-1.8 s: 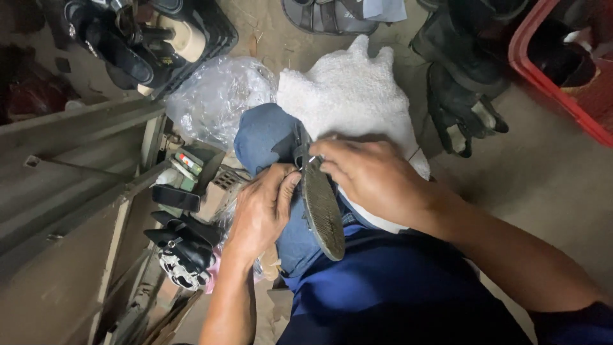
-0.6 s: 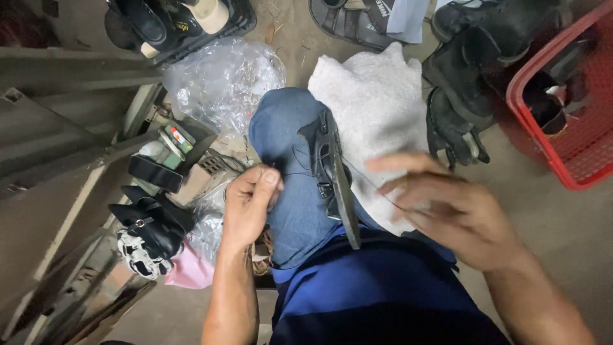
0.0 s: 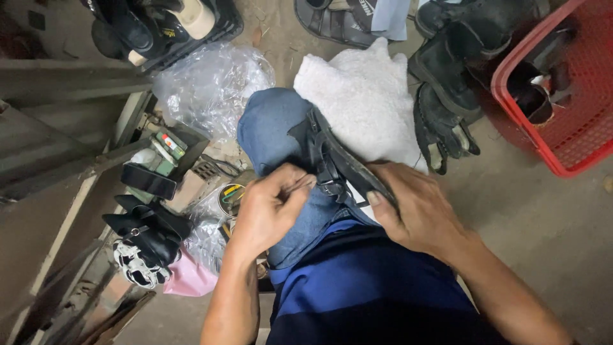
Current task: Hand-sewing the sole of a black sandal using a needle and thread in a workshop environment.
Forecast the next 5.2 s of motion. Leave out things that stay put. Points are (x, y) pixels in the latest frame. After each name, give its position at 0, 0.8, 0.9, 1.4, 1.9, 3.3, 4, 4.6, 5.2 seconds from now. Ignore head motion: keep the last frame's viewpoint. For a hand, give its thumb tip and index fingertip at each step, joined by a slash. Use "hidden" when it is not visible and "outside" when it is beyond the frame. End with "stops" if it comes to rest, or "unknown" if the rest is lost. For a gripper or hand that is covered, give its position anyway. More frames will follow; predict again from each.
black sandal: (337, 165) (357, 159) (361, 158) (354, 165) (348, 170) (336, 172) (358, 171) (413, 139) (400, 139)
wooden-handled stitching awl: (308, 184) (335, 184) (337, 184) (326, 193) hidden hidden hidden hidden hidden
black thread: (418, 161) hidden hidden hidden (382, 154) (356, 157) (390, 147) hidden hidden
left hand: (310, 181)/(310, 188) (334, 173)/(329, 169) (333, 171)/(331, 172) (320, 199)/(324, 198) (306, 211)/(310, 209) (319, 176)/(326, 165) (336, 163)/(350, 153) (195, 166)/(196, 158) (180, 143)/(170, 161)
right hand: (367, 193)/(360, 173) (401, 167)/(390, 180) (412, 161)/(398, 177) (400, 178)/(396, 180) (407, 151)/(414, 177) (411, 141)/(403, 164) (426, 119)/(429, 141) (458, 145)/(457, 130) (428, 152)/(443, 112)

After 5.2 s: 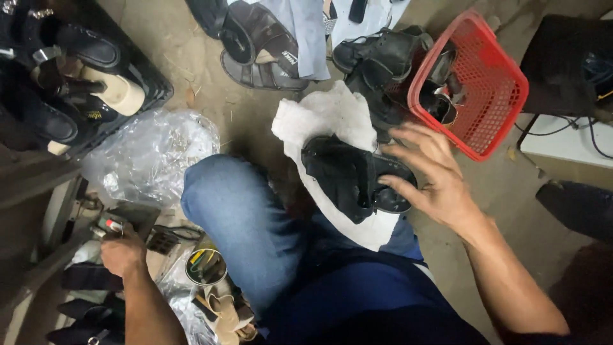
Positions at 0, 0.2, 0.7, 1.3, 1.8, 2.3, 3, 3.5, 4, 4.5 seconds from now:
black sandal: (356, 178) (354, 174) (357, 176) (367, 184) (382, 185) (375, 182) (356, 187) (355, 187) (359, 187) (351, 162)
black thread: hidden hidden hidden hidden (438, 146) (437, 151) (427, 159) (427, 159) (404, 158) hidden
white lighter with red top: (114, 226) (114, 226) (112, 216) (254, 247) (412, 232) (391, 203) (373, 208) (369, 207) (367, 211) (377, 224)
left hand: (126, 224)/(118, 246) (124, 225)/(118, 246) (127, 218)/(127, 228) (258, 248)/(243, 235) (391, 234)/(387, 229) (386, 206)/(377, 206) (354, 196)/(365, 216) (347, 195)/(360, 213) (347, 199)/(363, 207) (385, 226)/(371, 198)
right hand: (382, 183)/(384, 149) (372, 168)/(370, 148) (405, 157)/(401, 156) (429, 180)/(427, 184) (450, 207)/(436, 207) (441, 230)/(432, 229) (420, 261)/(412, 254) (418, 264)/(411, 257) (416, 187)/(415, 157) (409, 201)/(400, 191)

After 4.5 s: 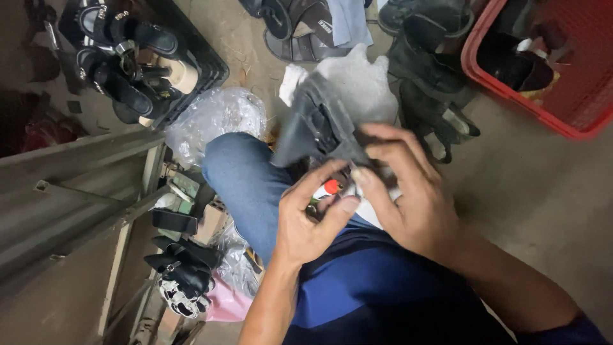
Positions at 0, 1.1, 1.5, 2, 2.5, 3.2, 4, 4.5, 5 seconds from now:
black sandal: (321, 129) (327, 113) (333, 111) (334, 110) (317, 119) (302, 144) (280, 178) (292, 172) (315, 223)
wooden-handled stitching awl: hidden hidden hidden hidden hidden (208, 218) (183, 256) hidden hidden
white lighter with red top: (327, 190) (309, 148) (316, 148) (315, 147) (228, 169) (210, 191) (181, 228) (241, 256) (199, 250)
left hand: (350, 195)/(346, 167) (300, 133)/(323, 150) (306, 139)/(322, 156) (306, 135)/(326, 153) (248, 159)/(239, 140) (239, 186)/(224, 208) (207, 223)/(204, 236) (278, 237)/(265, 215) (239, 227)/(232, 200)
right hand: (364, 169)/(362, 160) (347, 155)/(337, 153) (343, 166)/(335, 165) (343, 165)/(337, 165) (369, 136)/(356, 135) (381, 135)/(363, 144) (378, 170)/(364, 167) (295, 221)/(302, 168) (343, 189)/(321, 186)

